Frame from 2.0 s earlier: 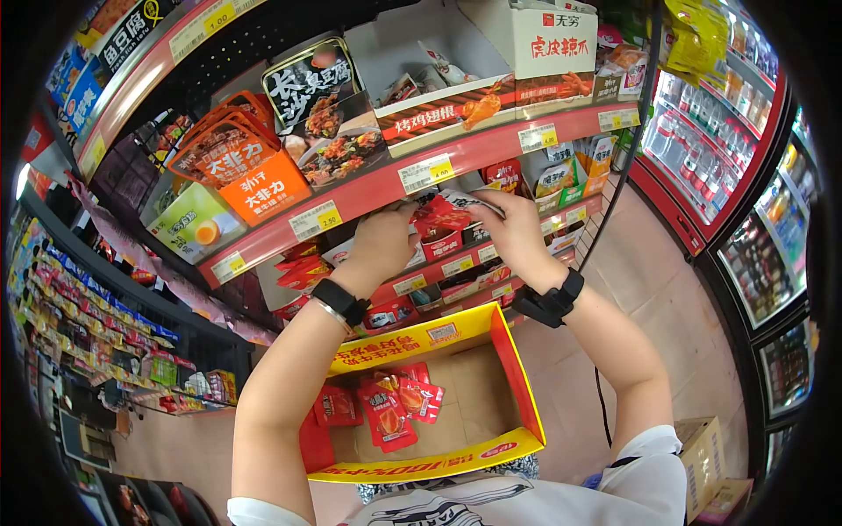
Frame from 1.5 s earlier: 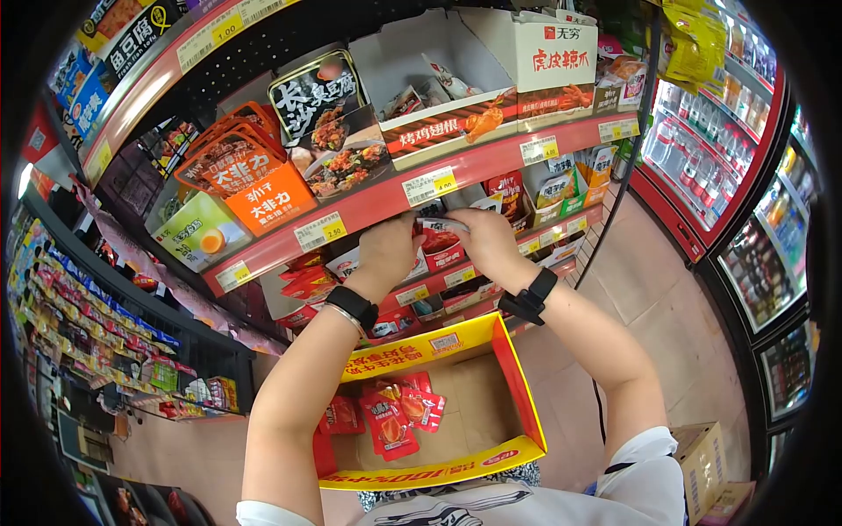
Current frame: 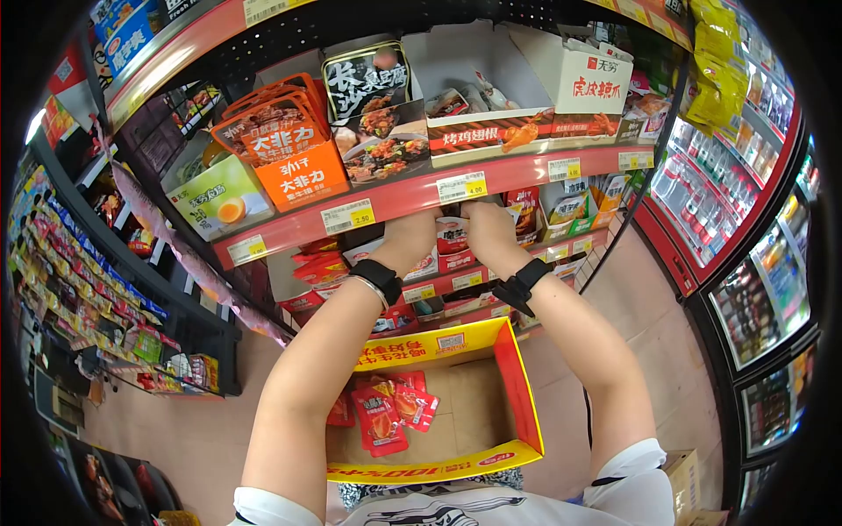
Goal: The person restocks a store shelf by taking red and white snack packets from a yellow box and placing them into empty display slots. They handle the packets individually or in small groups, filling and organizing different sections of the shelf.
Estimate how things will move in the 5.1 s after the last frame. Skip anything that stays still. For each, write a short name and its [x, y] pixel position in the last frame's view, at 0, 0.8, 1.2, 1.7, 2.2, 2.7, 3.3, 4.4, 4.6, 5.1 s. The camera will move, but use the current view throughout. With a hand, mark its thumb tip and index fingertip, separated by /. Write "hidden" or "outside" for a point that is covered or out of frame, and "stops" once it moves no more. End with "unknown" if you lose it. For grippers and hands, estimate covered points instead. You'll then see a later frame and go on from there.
yellow cardboard box: [432, 401] [432, 401] [416, 402] [409, 404] [410, 406] [406, 411] [402, 415] [373, 413] stops
pair of red snack packets: [379, 421] [379, 421] [379, 421] [379, 421] [379, 421] [378, 424] [379, 425] [310, 366] [311, 367] [290, 357]
left hand: [441, 226]/[435, 216] [347, 345]/[355, 304] [290, 415]/[292, 391] [290, 419]/[293, 397] [305, 416]/[309, 395] [308, 422]/[313, 400] [309, 422]/[316, 400] [269, 365]/[285, 363] [280, 368]/[294, 370] [287, 375]/[283, 354]
right hand: [464, 226]/[465, 219] [479, 232]/[474, 208] [446, 304]/[450, 298] [396, 364]/[397, 352] [388, 413]/[380, 397] [393, 409]/[380, 386] [384, 418]/[386, 399] [338, 349]/[327, 332] [325, 359]/[313, 336] [298, 348]/[288, 309]

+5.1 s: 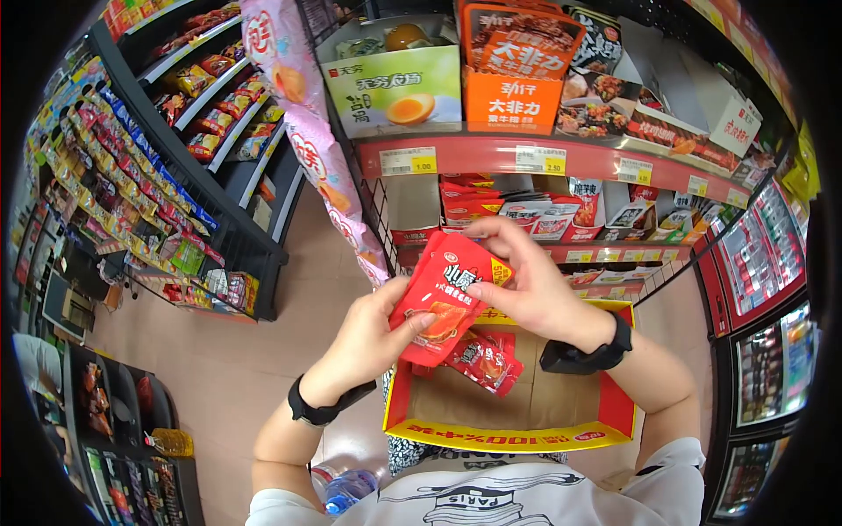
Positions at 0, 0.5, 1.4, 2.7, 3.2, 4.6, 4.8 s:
pair of red snack packets: [445, 297] [417, 248] [403, 214] [395, 218] [392, 220] [407, 220] [407, 220]
left hand: [431, 318]/[426, 292] [405, 262]/[403, 242] [408, 272]/[398, 233] [407, 274]/[399, 248] [395, 284]/[392, 246] [441, 345]/[453, 326] [441, 355]/[454, 333]
right hand: [468, 289]/[462, 242] [433, 223]/[424, 208] [437, 208]/[419, 192] [405, 230]/[398, 216] [409, 235]/[399, 216] [511, 355]/[507, 345] [526, 367]/[524, 363]

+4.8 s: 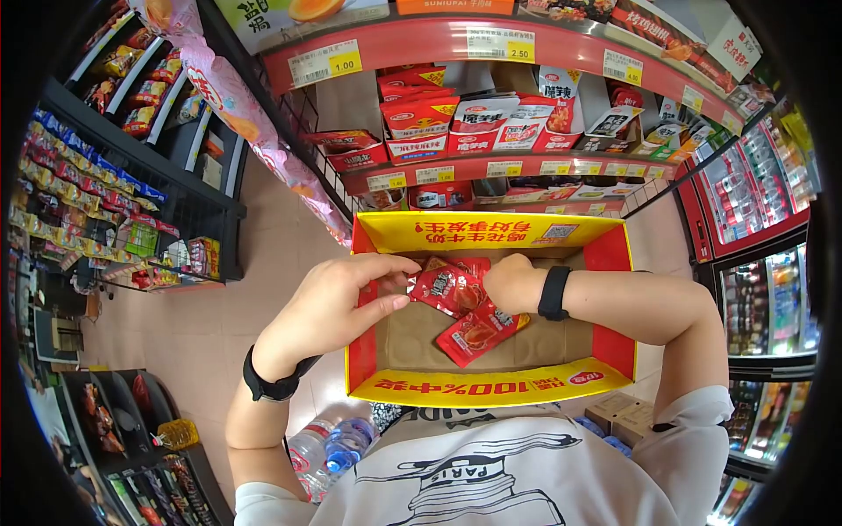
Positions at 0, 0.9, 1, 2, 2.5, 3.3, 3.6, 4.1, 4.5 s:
small stack of red snack packets: [463, 310] [445, 314] [447, 316] [288, 235] [309, 255] [349, 243] [367, 246] [348, 207] [336, 181]
red snack packet: [454, 275] [454, 275] [454, 275] [453, 273] [446, 278] [439, 250] [415, 252] [421, 258] [397, 226]
left hand: [398, 300]/[411, 270] [408, 321]/[419, 284] [420, 328]/[429, 290] [295, 263]/[281, 226] [295, 270]/[302, 240] [333, 245]/[365, 228] [359, 235]/[404, 220] [368, 232]/[410, 227] [311, 208]/[357, 192]
right hand: [505, 298]/[503, 293] [478, 299]/[472, 281] [473, 307]/[465, 288] [454, 306]/[453, 294] [445, 295]/[423, 269] [470, 328]/[426, 313] [462, 308]/[414, 296] [467, 307]/[418, 287] [456, 257]/[419, 206]

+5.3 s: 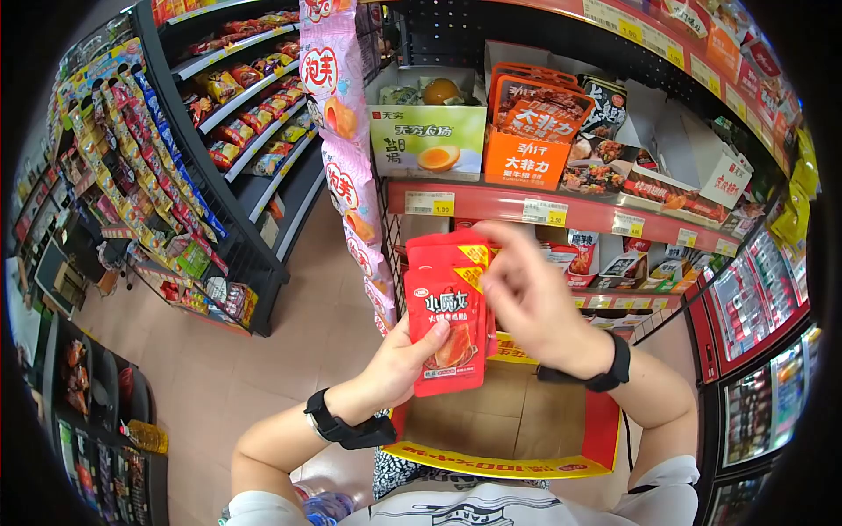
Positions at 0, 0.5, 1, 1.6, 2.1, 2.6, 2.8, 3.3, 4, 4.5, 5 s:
small stack of red snack packets: [446, 320] [403, 315] [431, 303] [461, 373] [453, 332] [460, 327] [468, 330] [461, 293] [463, 275] [449, 252] [434, 251]
red snack packet: [450, 245] [533, 223] [514, 212] [478, 326] [476, 281] [469, 312] [472, 323] [462, 287] [464, 271] [452, 249] [436, 248]
left hand: [443, 320]/[455, 297] [399, 316]/[411, 299] [418, 302]/[438, 287] [457, 382]/[471, 364] [445, 346]/[453, 300] [453, 342]/[458, 293] [452, 372]/[477, 354] [438, 333]/[444, 285] [411, 271]/[413, 247] [403, 249]/[427, 234] [415, 251]/[440, 227]
right hand: [487, 285]/[482, 231] [602, 201]/[587, 213] [573, 239]/[557, 240] [517, 307]/[494, 301] [510, 293]/[485, 294] [495, 303]/[483, 279] [505, 301]/[492, 282] [490, 284]/[480, 270] [490, 277]/[484, 260] [471, 255]/[466, 236] [455, 259]/[445, 239]

